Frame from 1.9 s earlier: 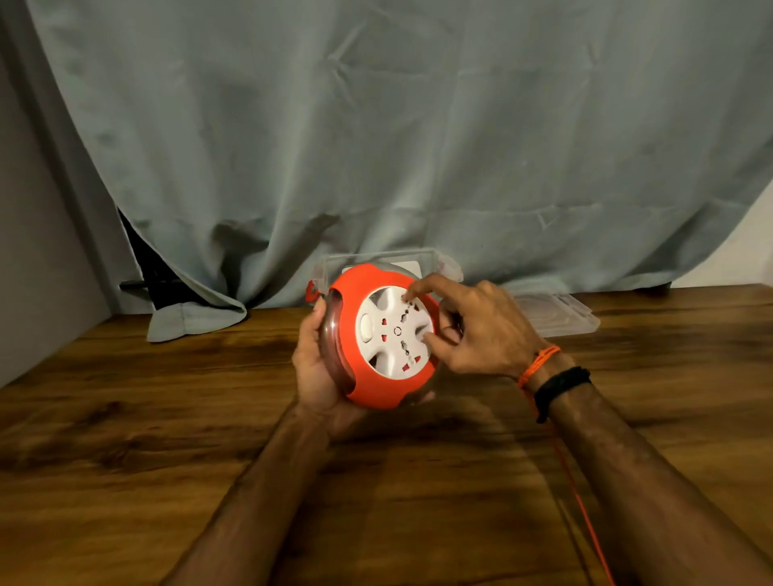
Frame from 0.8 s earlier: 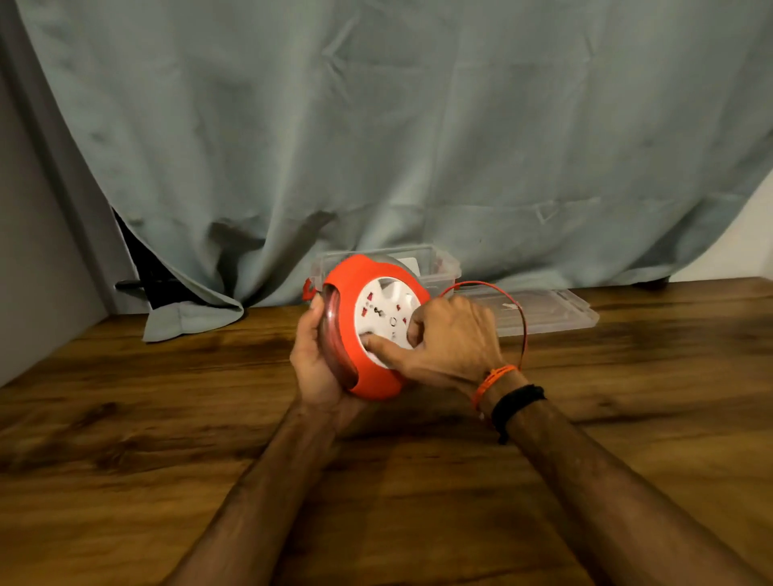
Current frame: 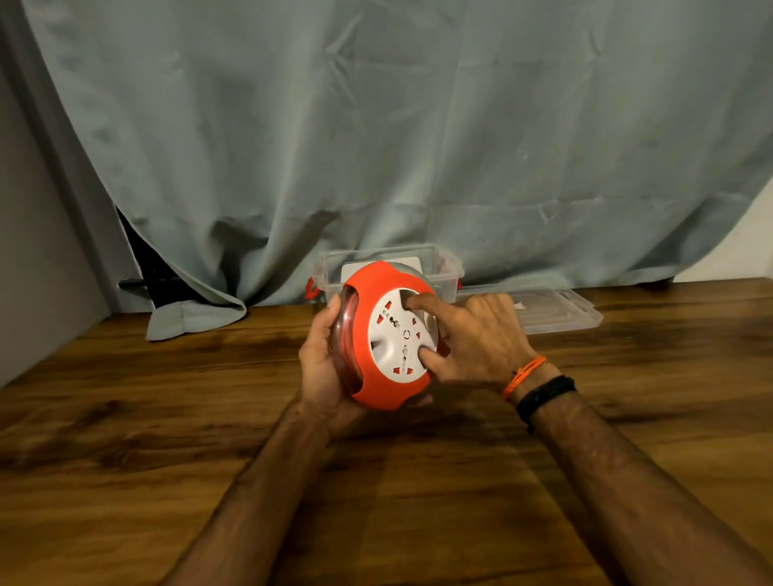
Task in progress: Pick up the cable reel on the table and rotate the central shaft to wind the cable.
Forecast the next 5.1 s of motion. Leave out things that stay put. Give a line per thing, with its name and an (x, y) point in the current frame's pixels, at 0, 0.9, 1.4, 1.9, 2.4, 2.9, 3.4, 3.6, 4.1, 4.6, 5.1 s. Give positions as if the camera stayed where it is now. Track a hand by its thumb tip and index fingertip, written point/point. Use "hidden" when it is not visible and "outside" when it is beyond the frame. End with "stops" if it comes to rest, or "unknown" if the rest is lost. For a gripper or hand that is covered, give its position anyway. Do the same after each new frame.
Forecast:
orange and white cable reel: (385, 336) (384, 335) (393, 346) (385, 333) (388, 344) (394, 351) (388, 345) (384, 344) (374, 345) (375, 355) (293, 400)
left hand: (347, 300)/(407, 302) (343, 300)/(410, 305) (357, 306)/(415, 316) (343, 295)/(401, 297) (352, 304)/(416, 313) (360, 307)/(420, 318) (346, 305)/(412, 308) (335, 304)/(399, 307) (312, 311)/(366, 302) (311, 323)/(363, 328) (221, 389)/(220, 378)
right hand: (422, 352)/(414, 304) (425, 336)/(407, 302) (428, 367)/(419, 317) (387, 359)/(413, 317) (431, 337)/(390, 309) (441, 348)/(398, 317) (450, 310)/(433, 283) (456, 284)/(456, 302) (442, 301)/(434, 337) (428, 343)/(422, 343) (342, 376)/(339, 368)

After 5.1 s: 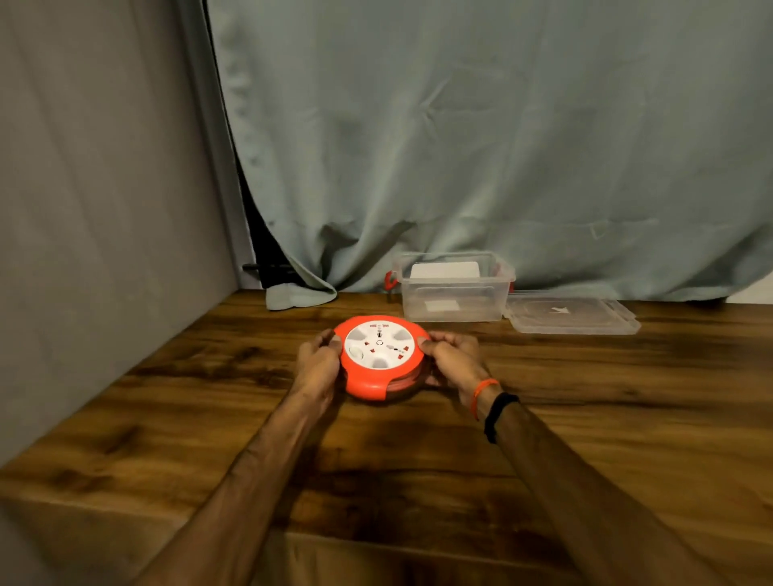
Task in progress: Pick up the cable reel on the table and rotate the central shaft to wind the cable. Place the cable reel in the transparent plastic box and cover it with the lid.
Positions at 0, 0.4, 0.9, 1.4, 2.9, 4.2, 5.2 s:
orange and white cable reel: (380, 356) (339, 382) (339, 385) (352, 387) (352, 387) (352, 387) (342, 384)
transparent plastic box: (452, 288) (452, 288) (452, 288) (452, 288) (466, 288) (579, 406) (573, 395)
left hand: (338, 340)/(334, 335) (299, 374)/(293, 372) (304, 368)/(295, 378) (384, 335)/(368, 335) (427, 266)/(402, 270) (494, 343)/(443, 333) (318, 377)/(308, 377)
right hand: (418, 341)/(417, 336) (374, 362)/(376, 364) (380, 365)/(391, 361) (468, 347)/(477, 336) (516, 281)/(514, 277) (650, 366)/(675, 353) (362, 363)/(386, 362)

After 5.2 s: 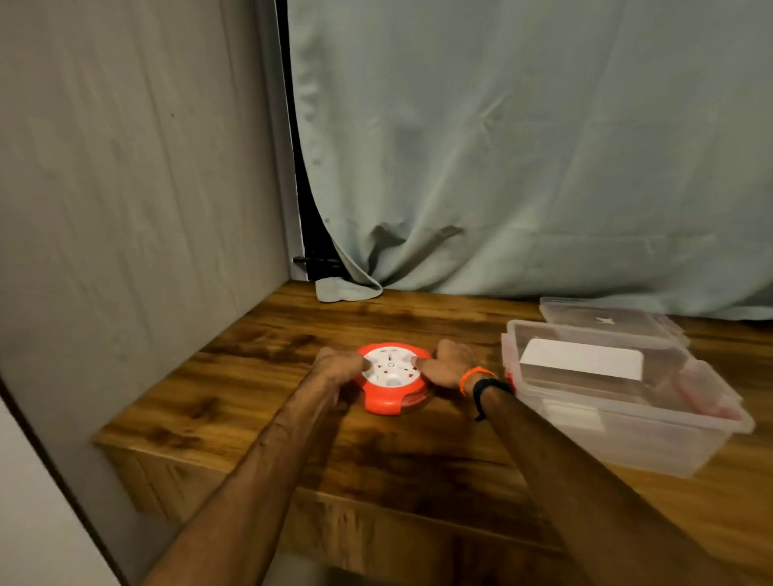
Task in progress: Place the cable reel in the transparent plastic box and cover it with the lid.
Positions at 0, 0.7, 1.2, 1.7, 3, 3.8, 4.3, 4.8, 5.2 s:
orange and white cable reel: (393, 375) (395, 342) (528, 304) (580, 371) (472, 378) stops
transparent plastic box: (618, 396) (618, 396) (618, 396) (604, 413) (555, 397) (478, 391) stops
transparent plastic lid: (611, 323) (611, 323) (611, 323) (611, 323) (611, 323) (611, 323) (611, 323) (630, 306) (642, 282)
left hand: (372, 367)/(362, 366) (370, 341)/(350, 332) (487, 289)/(475, 286) (523, 347)/(502, 345) (494, 349)/(475, 340) (469, 290)/(446, 279) (570, 288)/(552, 287) (577, 308)/(564, 305) (572, 282)/(559, 282)
right hand: (412, 357)/(432, 358) (409, 320)/(417, 332) (555, 284)/(567, 275) (611, 351)/(616, 335) (645, 354)/(646, 352) (609, 320)/(625, 318) (674, 317)/(691, 312) (662, 313)/(669, 318) (670, 293)/(681, 288)

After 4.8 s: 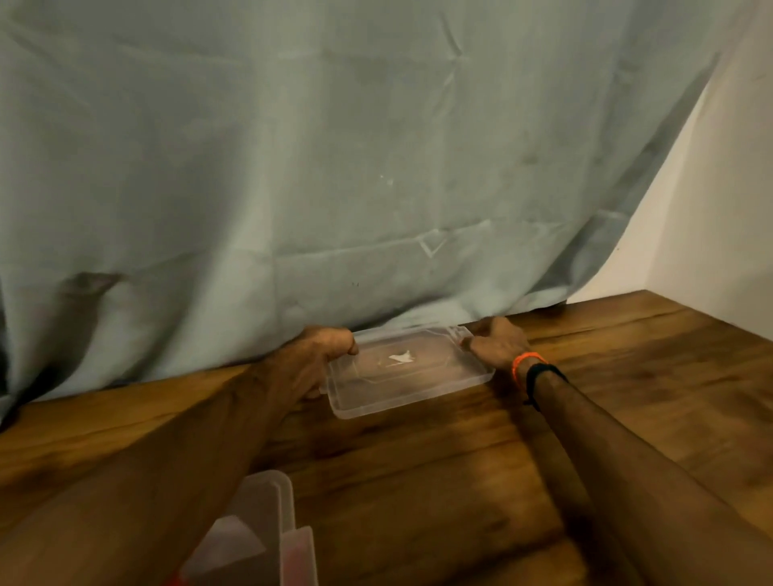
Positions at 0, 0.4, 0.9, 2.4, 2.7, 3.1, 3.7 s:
left hand: (358, 356)/(342, 355) (327, 332)/(312, 334) outside outside outside outside outside
right hand: (459, 333)/(469, 335) (459, 313)/(470, 300) (373, 347)/(376, 327) (265, 583)/outside outside/(279, 581) outside (258, 529)/(254, 501)

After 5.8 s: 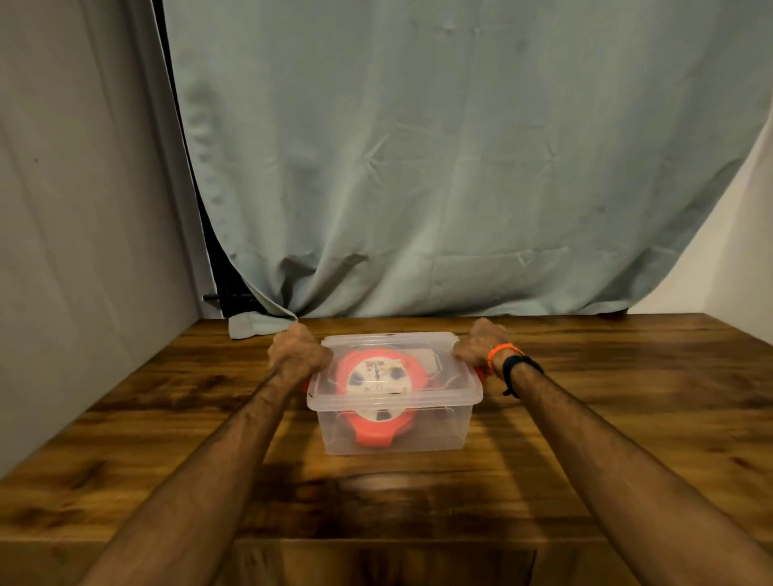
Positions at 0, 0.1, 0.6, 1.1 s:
transparent plastic box: (395, 407) (395, 407) (394, 411) (399, 367)
transparent plastic lid: (393, 369) (393, 369) (394, 369) (398, 331)
left hand: (325, 354)/(311, 356) (326, 353)/(310, 360) (384, 397)/(379, 364) (391, 357)/(388, 331)
right hand: (463, 348)/(469, 359) (453, 350)/(463, 355) (400, 405)/(399, 365) (408, 357)/(402, 328)

